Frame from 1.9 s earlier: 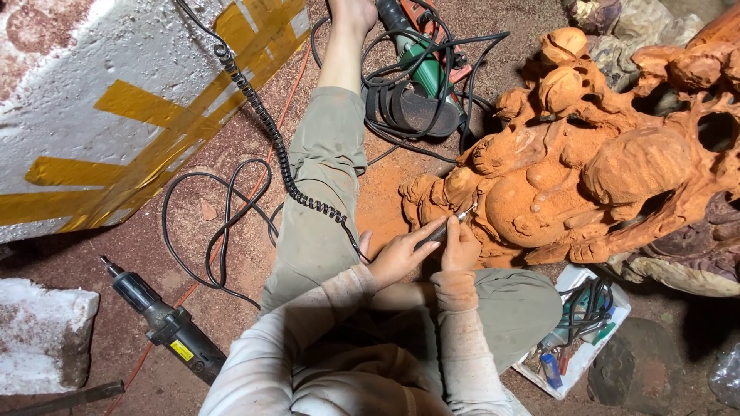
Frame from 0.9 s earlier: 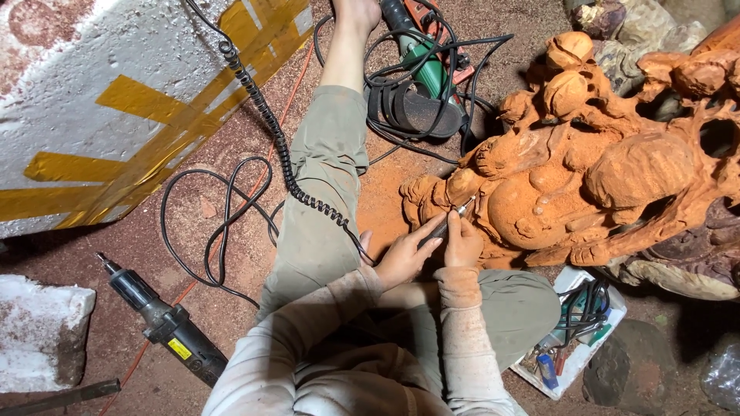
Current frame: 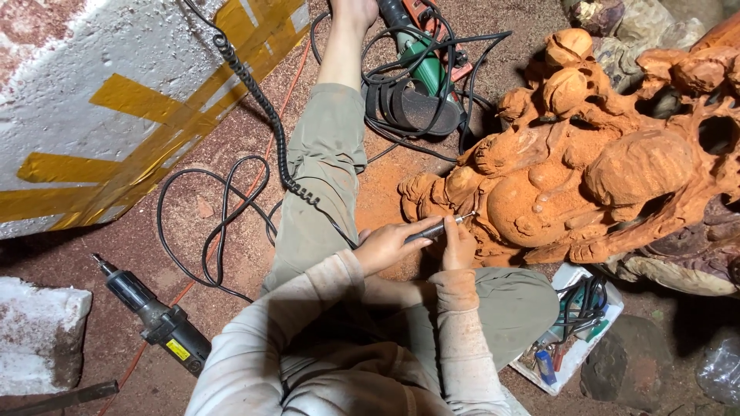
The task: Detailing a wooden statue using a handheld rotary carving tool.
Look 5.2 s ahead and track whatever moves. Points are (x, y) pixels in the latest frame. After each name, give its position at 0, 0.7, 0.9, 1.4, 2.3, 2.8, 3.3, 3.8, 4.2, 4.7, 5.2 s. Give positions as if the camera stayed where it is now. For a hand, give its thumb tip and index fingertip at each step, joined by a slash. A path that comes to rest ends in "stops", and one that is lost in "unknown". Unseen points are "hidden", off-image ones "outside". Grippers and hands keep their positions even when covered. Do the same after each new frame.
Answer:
slim rotary carving handpiece: (430, 231) (441, 237) (441, 235) (440, 235) (445, 233) (447, 232) (447, 233) (444, 232) (442, 229) (442, 222) (441, 221)
left hand: (425, 243)/(438, 219) (440, 247)/(452, 221) (440, 247)/(451, 220) (439, 247)/(448, 220) (443, 244)/(452, 217) (441, 240)/(450, 218) (441, 247)/(448, 219) (440, 240)/(448, 217) (439, 237)/(447, 215) (440, 233)/(449, 208) (438, 230)/(446, 206)
right hand: (444, 216)/(439, 229) (453, 215)/(446, 227) (453, 216)/(447, 226) (456, 219)/(450, 229) (461, 214)/(455, 225) (458, 215)/(455, 223) (461, 215)/(456, 222) (457, 213)/(451, 224) (453, 212)/(448, 225) (453, 205)/(447, 218) (450, 205)/(444, 218)

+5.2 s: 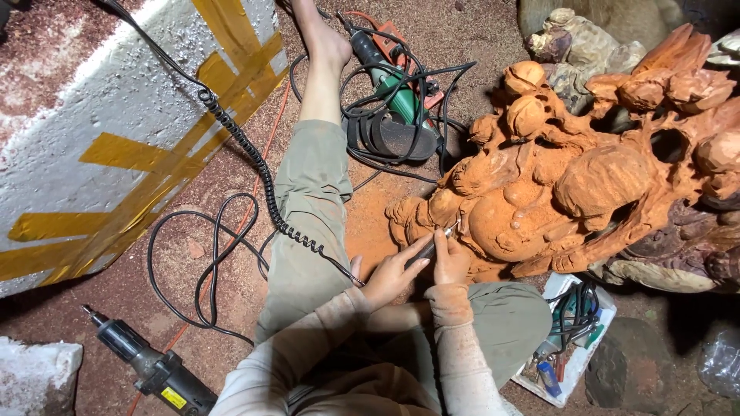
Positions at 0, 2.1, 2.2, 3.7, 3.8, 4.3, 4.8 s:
slim rotary carving handpiece: (428, 248) (405, 322) (402, 267) (419, 271) (422, 272) (422, 279) (427, 283)
left hand: (425, 259)/(431, 235) (259, 44)/(265, 39) (398, 323)/(415, 287) (416, 291)/(432, 265) (418, 291)/(434, 265) (426, 301)/(436, 271) (431, 303)/(439, 274)

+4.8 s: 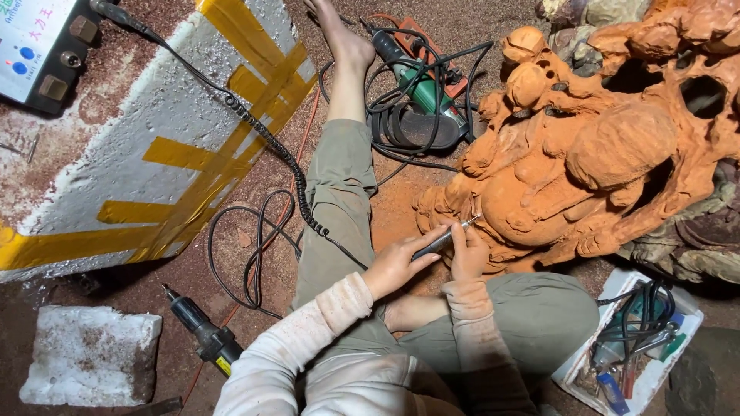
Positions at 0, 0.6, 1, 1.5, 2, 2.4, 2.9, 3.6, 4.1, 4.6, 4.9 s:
right hand: (452, 221)/(445, 220) (451, 222)/(445, 223) (454, 222)/(446, 224) (452, 221)/(448, 227) (450, 220)/(447, 228) (452, 219)/(447, 229) (457, 221)/(450, 231) stops

